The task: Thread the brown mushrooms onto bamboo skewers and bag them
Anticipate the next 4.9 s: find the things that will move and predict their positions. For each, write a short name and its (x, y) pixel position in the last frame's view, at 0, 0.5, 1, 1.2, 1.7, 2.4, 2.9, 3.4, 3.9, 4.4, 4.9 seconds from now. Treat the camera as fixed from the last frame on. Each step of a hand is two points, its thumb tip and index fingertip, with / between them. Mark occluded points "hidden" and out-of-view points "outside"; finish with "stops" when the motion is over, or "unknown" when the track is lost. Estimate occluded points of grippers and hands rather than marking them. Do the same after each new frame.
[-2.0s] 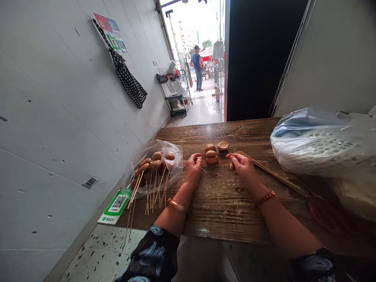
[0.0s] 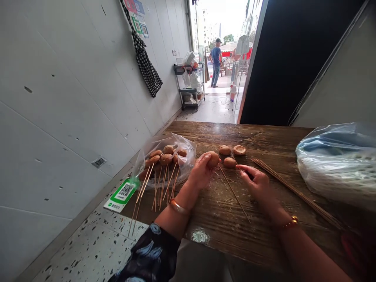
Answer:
large brown mushroom: (212, 160) (212, 160) (213, 161) (213, 161) (212, 161) (213, 160) (218, 163) (222, 165) (222, 166) (215, 164) (213, 162)
bamboo skewer: (234, 193) (232, 188) (231, 187) (231, 187) (231, 187) (231, 186) (234, 189) (236, 191) (237, 195) (233, 190) (232, 188)
bamboo skewer: (248, 177) (230, 189) (229, 189) (229, 189) (229, 189) (229, 188) (232, 191) (234, 192) (235, 197) (231, 191) (230, 189)
left hand: (212, 155)/(216, 154) (210, 155)/(212, 152) (211, 155)/(213, 153) (210, 155)/(213, 152) (210, 155)/(211, 152) (212, 154)/(212, 152) (218, 158)/(218, 156) (222, 160)/(223, 158) (224, 162)/(223, 157) (219, 159)/(220, 157) (218, 158)/(217, 157)
right hand: (241, 172)/(236, 167) (227, 183)/(220, 173) (227, 183)/(220, 172) (227, 183)/(219, 172) (226, 183)/(219, 172) (226, 180)/(220, 177) (227, 179)/(223, 183) (229, 177)/(226, 183) (229, 176)/(227, 184) (227, 179)/(223, 181) (227, 179)/(221, 179)

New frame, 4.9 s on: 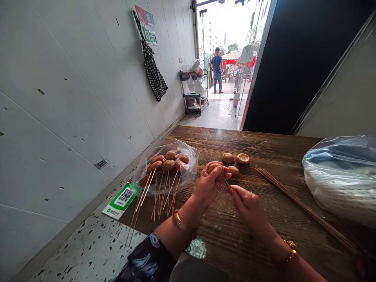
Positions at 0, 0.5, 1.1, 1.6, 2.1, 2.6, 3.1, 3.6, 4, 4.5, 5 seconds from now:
large brown mushroom: (216, 172) (222, 175) (211, 168) (208, 163) (214, 164) (211, 164) (206, 165) (209, 166) stops
bamboo skewer: (236, 199) (240, 202) (239, 198) (239, 181) (243, 192) (234, 192) (230, 193) (234, 200) (235, 201) (232, 195) (229, 194)
bamboo skewer: (234, 201) (237, 203) (237, 203) (229, 185) (229, 192) (252, 182) (233, 196) (226, 197) (227, 197) (223, 198) (226, 197)
left hand: (222, 167)/(221, 165) (229, 171)/(229, 171) (213, 162)/(215, 162) (206, 159)/(209, 157) (210, 159)/(215, 157) (207, 160)/(212, 157) (202, 160)/(207, 157) (207, 161)/(211, 159) (208, 161)/(211, 159) (204, 159)/(207, 158) (204, 160)/(208, 158)
right hand: (231, 190)/(225, 189) (231, 186)/(228, 193) (237, 181)/(232, 186) (236, 189)/(236, 193) (235, 194)/(236, 198) (249, 180)/(244, 177) (237, 198)/(229, 195) (227, 201)/(220, 193) (227, 201)/(219, 193) (223, 202)/(216, 196) (233, 215)/(222, 207)

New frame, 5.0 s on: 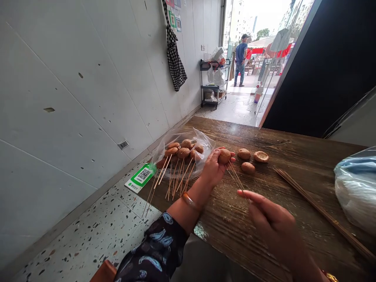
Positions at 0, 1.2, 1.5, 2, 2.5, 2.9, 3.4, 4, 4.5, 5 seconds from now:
large brown mushroom: (224, 157) (225, 159) (227, 159) (228, 160) (231, 162) (232, 163) (235, 166) (233, 164) (232, 166) (236, 169)
bamboo skewer: (243, 187) (242, 190) (243, 191) (244, 190) (247, 192) (247, 193) (249, 195) (247, 193) (246, 194) (249, 199)
bamboo skewer: (240, 189) (239, 190) (240, 191) (240, 191) (243, 193) (244, 193) (246, 195) (244, 194) (243, 195) (246, 200)
left hand: (220, 151)/(224, 149) (223, 153)/(226, 151) (223, 154)/(226, 152) (231, 154)/(229, 153) (233, 157)/(232, 155) (235, 159)/(234, 157) (239, 162)/(238, 160) (239, 161)/(233, 157) (237, 159)/(237, 159) (235, 158)/(238, 159)
right hand: (246, 207)/(234, 198) (243, 194)/(234, 183) (242, 192)/(234, 182) (241, 194)/(234, 183) (241, 193)/(235, 181) (241, 192)/(235, 180) (243, 190)/(237, 181) (240, 187)/(238, 186) (241, 190)/(237, 187) (243, 186)/(238, 182)

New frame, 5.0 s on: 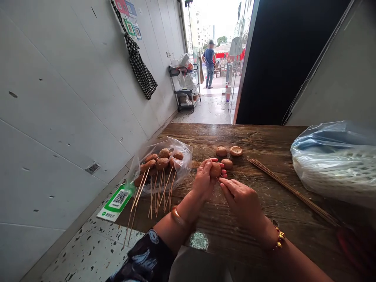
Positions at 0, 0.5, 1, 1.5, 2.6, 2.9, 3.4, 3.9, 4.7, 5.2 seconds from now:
large brown mushroom: (215, 170) (212, 170) (217, 173) (215, 171) (216, 174) (234, 162) (251, 155) (244, 157) (221, 174) (221, 174)
small brown mushroom: (227, 164) (227, 164) (227, 164) (227, 164) (227, 164) (227, 164) (228, 162) (226, 166) (205, 157) (201, 159)
bamboo skewer: (231, 196) (230, 196) (232, 202) (231, 201) (229, 199) (241, 183) (257, 177) (252, 182) (230, 185) (231, 185)
bamboo skewer: (229, 197) (227, 199) (230, 203) (229, 203) (227, 201) (239, 184) (254, 178) (249, 183) (228, 187) (228, 188)
left hand: (212, 160)/(216, 161) (212, 160)/(214, 161) (218, 162)/(219, 165) (215, 160)/(218, 162) (213, 159)/(218, 160) (212, 158)/(217, 158) (228, 168)/(229, 159) (227, 172)/(227, 164) (202, 154)/(206, 151) (198, 154)/(202, 153)
right hand: (223, 185)/(219, 182) (222, 185)/(218, 188) (222, 184)/(220, 190) (217, 187)/(221, 199) (217, 185)/(218, 195) (235, 172)/(232, 177) (249, 164)/(244, 166) (244, 167)/(239, 171) (226, 185)/(227, 193) (226, 185)/(227, 193)

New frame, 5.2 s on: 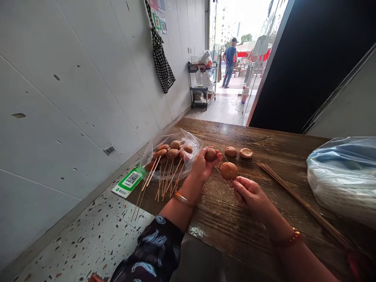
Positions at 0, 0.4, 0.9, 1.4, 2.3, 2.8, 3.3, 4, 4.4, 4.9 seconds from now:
small brown mushroom: (210, 154) (210, 154) (211, 155) (212, 155) (214, 155) (216, 156) (217, 157) (221, 159) (216, 158) (217, 158)
left hand: (208, 149)/(212, 148) (207, 148)/(211, 148) (209, 149)/(212, 148) (210, 149)/(212, 148) (211, 150)/(213, 148) (213, 148)/(215, 150) (212, 148)/(217, 151) (216, 150)/(221, 152) (209, 146)/(219, 148) (224, 153)/(221, 153)

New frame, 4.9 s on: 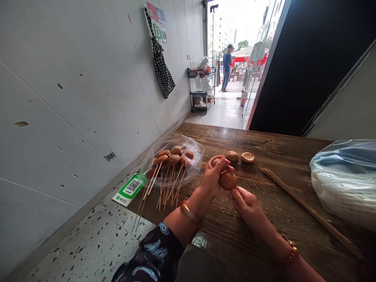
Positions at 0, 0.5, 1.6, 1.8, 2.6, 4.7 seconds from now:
large brown mushroom: (228, 180) (229, 180) (228, 179) (229, 179) (228, 177) (163, 160)
small brown mushroom: (219, 164) (221, 165) (223, 166) (224, 165) (222, 162) (157, 162)
bamboo skewer: (236, 193) (236, 194) (236, 196) (237, 196) (236, 192) (173, 171)
bamboo skewer: (233, 195) (234, 196) (233, 197) (234, 197) (234, 194) (172, 173)
left hand: (226, 159)/(223, 159) (228, 160)/(225, 160) (218, 156)/(224, 159) (219, 157)/(225, 160) (213, 154)/(225, 155) unknown
right hand: (231, 189)/(232, 201) (231, 188)/(234, 200) (230, 190)/(229, 199) (230, 189)/(229, 199) (231, 188)/(230, 196) (168, 174)/(174, 175)

